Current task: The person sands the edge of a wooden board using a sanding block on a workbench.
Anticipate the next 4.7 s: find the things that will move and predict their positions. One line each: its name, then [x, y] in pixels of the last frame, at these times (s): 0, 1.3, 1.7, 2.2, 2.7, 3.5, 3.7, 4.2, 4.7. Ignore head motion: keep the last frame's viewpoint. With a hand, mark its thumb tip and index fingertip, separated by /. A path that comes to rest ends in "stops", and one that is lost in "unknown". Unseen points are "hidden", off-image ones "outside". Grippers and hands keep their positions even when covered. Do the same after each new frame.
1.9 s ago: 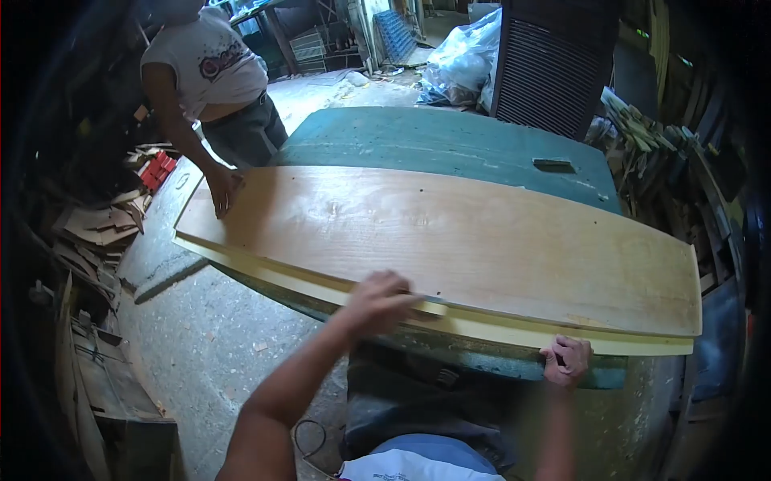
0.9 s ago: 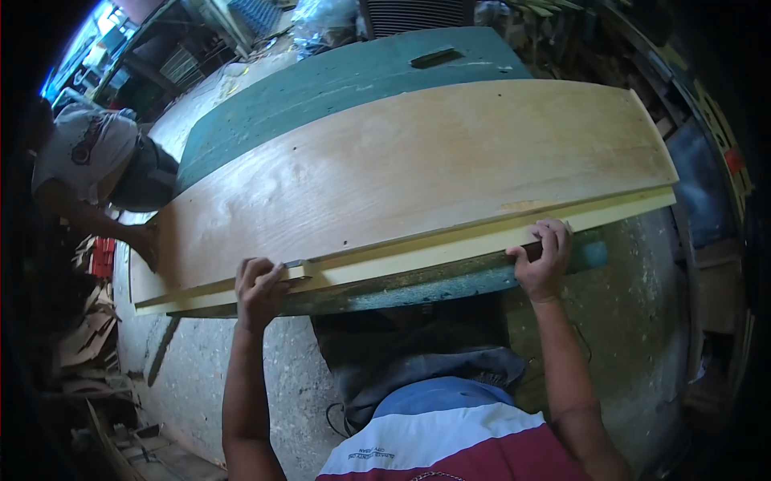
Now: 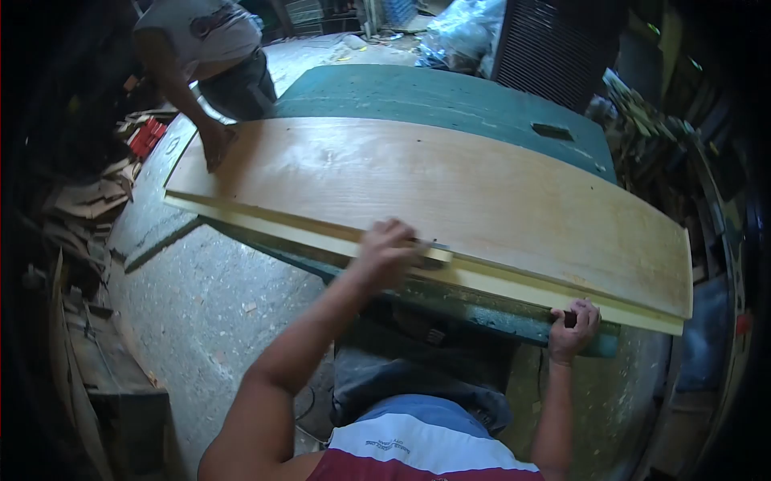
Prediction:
wooden sanding block: [412, 253] [424, 253] [428, 254] [373, 240] [338, 231] [607, 302] [572, 293] [589, 298] [528, 281]
left hand: [412, 259]/[424, 249] [316, 199]/[312, 188] [299, 194]/[297, 188] [294, 192]/[294, 188] stops
right hand: [557, 308]/[573, 307] [443, 269]/[439, 233] [434, 263]/[422, 230] [379, 251]/[365, 227] [343, 235]/[333, 214] [609, 311]/[605, 288] [575, 301]/[570, 278] [588, 301]/[585, 284] [528, 285]/[519, 265]

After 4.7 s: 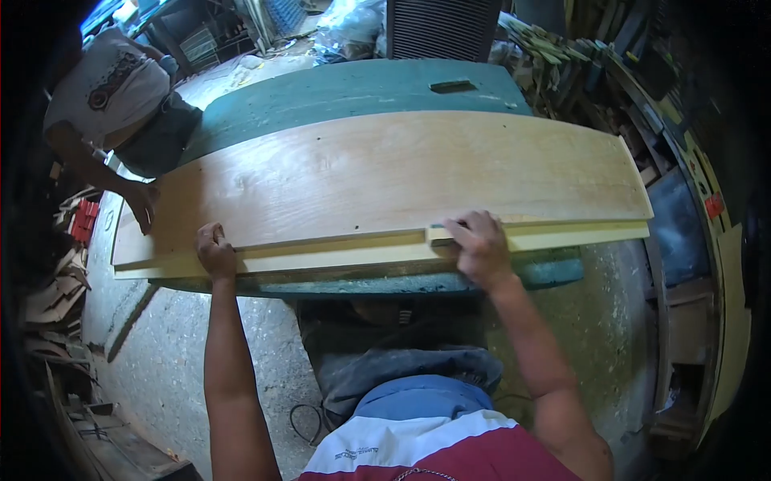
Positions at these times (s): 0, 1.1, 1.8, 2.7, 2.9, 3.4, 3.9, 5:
wooden sanding block: [460, 234] [474, 232] [504, 208] [438, 225] [534, 218] [554, 214] [561, 230] [408, 246]
left hand: [216, 228]/[218, 225] [217, 228]/[219, 225] [217, 231]/[218, 228] [215, 228]/[217, 226] [215, 228]/[217, 225] [216, 228]/[216, 225] [215, 227]/[216, 225] [425, 252]/[424, 214]
right hand: [462, 239]/[445, 223] [472, 240]/[461, 224] [501, 207]/[497, 195] [425, 213]/[436, 220] [523, 204]/[529, 213] [551, 203]/[554, 206] [548, 233]/[555, 221] [426, 246]/[429, 244]

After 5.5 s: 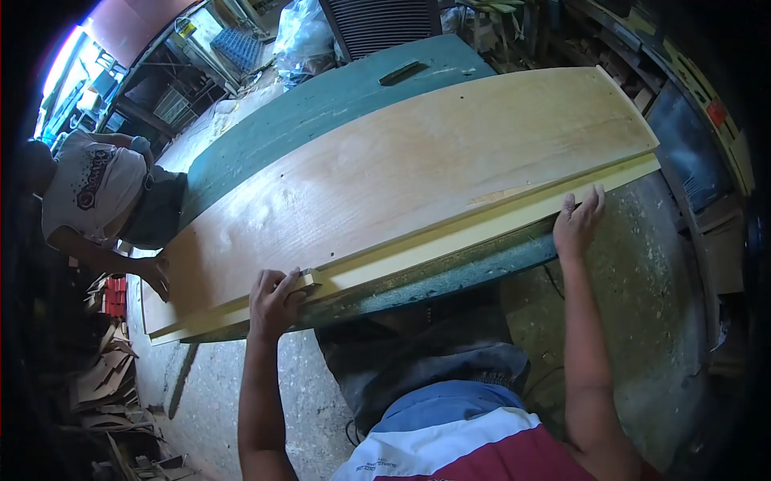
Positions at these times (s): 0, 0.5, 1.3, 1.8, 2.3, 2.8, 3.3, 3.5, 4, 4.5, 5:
wooden sanding block: [287, 286] [482, 215] [316, 277] [318, 276] [315, 279] [315, 278] [313, 284] [358, 272] [248, 304] [278, 295] [290, 295]
left hand: [301, 293]/[298, 270] [496, 225]/[498, 197] [334, 287]/[329, 259] [330, 287]/[324, 261] [328, 287]/[323, 261] [333, 283]/[325, 263] [334, 284]/[327, 265] [367, 273]/[364, 253] [266, 302]/[255, 289] [290, 293]/[280, 279] [299, 303]/[293, 281]
right hand: [572, 194]/[595, 186] [591, 195]/[585, 194] [570, 192]/[593, 186] [620, 194]/[633, 185] [583, 209]/[579, 186] [643, 170]/[642, 155] [627, 156]/[640, 151] [615, 159]/[632, 154] [613, 159]/[624, 160] [607, 145]/[632, 157] [604, 147]/[629, 157]

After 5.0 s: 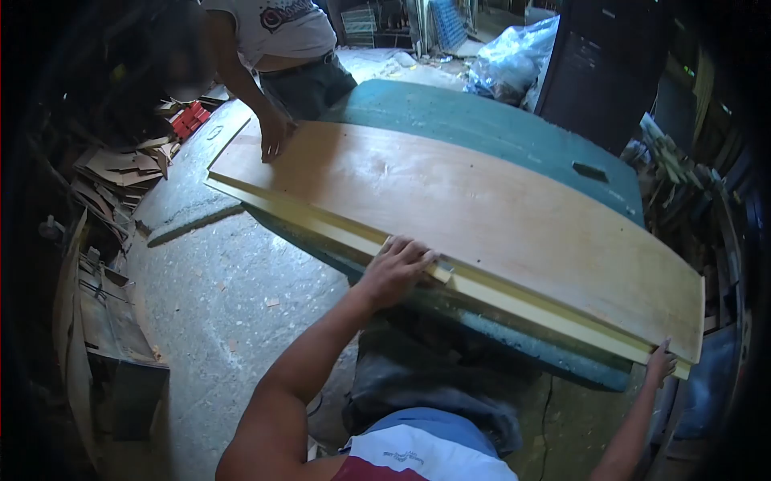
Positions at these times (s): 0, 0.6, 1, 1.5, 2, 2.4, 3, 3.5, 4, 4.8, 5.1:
wooden sanding block: [417, 261] [388, 257] [376, 250] [371, 252] [463, 273] [383, 244] [389, 243] [375, 239] [404, 251] [416, 255] [420, 257]
left hand: [417, 272]/[430, 253] [399, 264]/[399, 246] [377, 255]/[381, 239] [381, 259]/[387, 240] [474, 286]/[480, 264] [406, 261]/[408, 239] [412, 263]/[414, 241] [394, 254]/[394, 233] [416, 262]/[416, 243] [425, 267]/[430, 247] [426, 266]/[432, 245]
right hand: [666, 337]/[674, 357] [666, 339]/[676, 356] [666, 340]/[675, 355] [665, 341]/[675, 357] [664, 340]/[669, 353] [665, 338]/[672, 356] [664, 340]/[672, 355] [665, 341]/[673, 357] [661, 331]/[673, 341] [645, 325]/[662, 326] [646, 326]/[663, 325]

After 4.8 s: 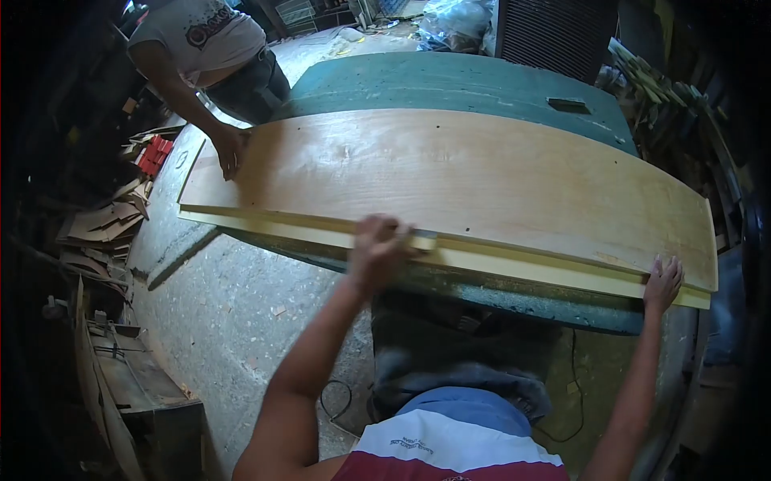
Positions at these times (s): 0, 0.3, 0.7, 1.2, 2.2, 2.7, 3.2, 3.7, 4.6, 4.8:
wooden sanding block: [398, 238] [403, 239] [378, 244] [342, 244] [416, 241] [388, 241] [331, 231] [301, 223] [324, 227] [321, 227]
left hand: [411, 248]/[411, 226] [412, 247]/[412, 223] [376, 248]/[380, 231] [339, 245]/[339, 227] [422, 255]/[426, 231] [396, 247]/[397, 224] [350, 238]/[344, 216] [317, 229]/[314, 208] [335, 237]/[327, 214] [332, 237]/[323, 216]

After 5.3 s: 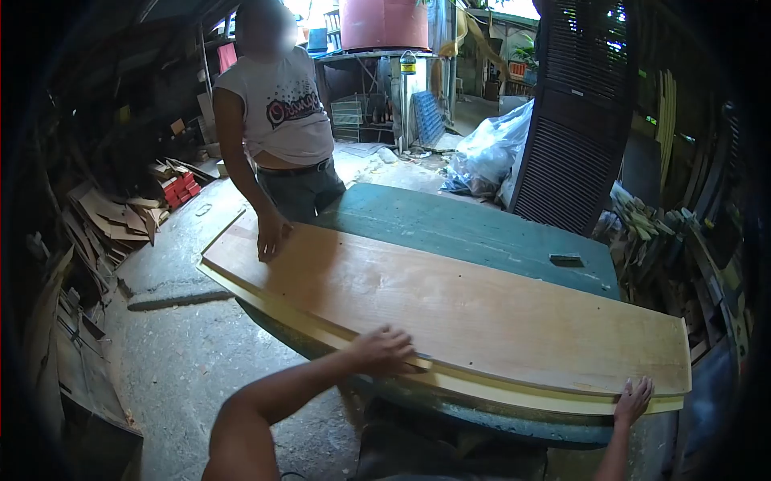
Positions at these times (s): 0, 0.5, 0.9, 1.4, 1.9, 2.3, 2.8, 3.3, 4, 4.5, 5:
wooden sanding block: [399, 358] [365, 343] [420, 366] [536, 392] [386, 349] [430, 363] [569, 393] [367, 342] [553, 394] [470, 378] [597, 399]
left hand: [407, 369]/[407, 351] [375, 359]/[375, 340] [431, 377]/[428, 359] [544, 401]/[543, 384] [394, 367]/[412, 349] [437, 380]/[453, 357] [578, 407]/[579, 390] [376, 359]/[389, 340] [559, 404]/[569, 384] [487, 395]/[497, 373] [598, 408]/[606, 389]

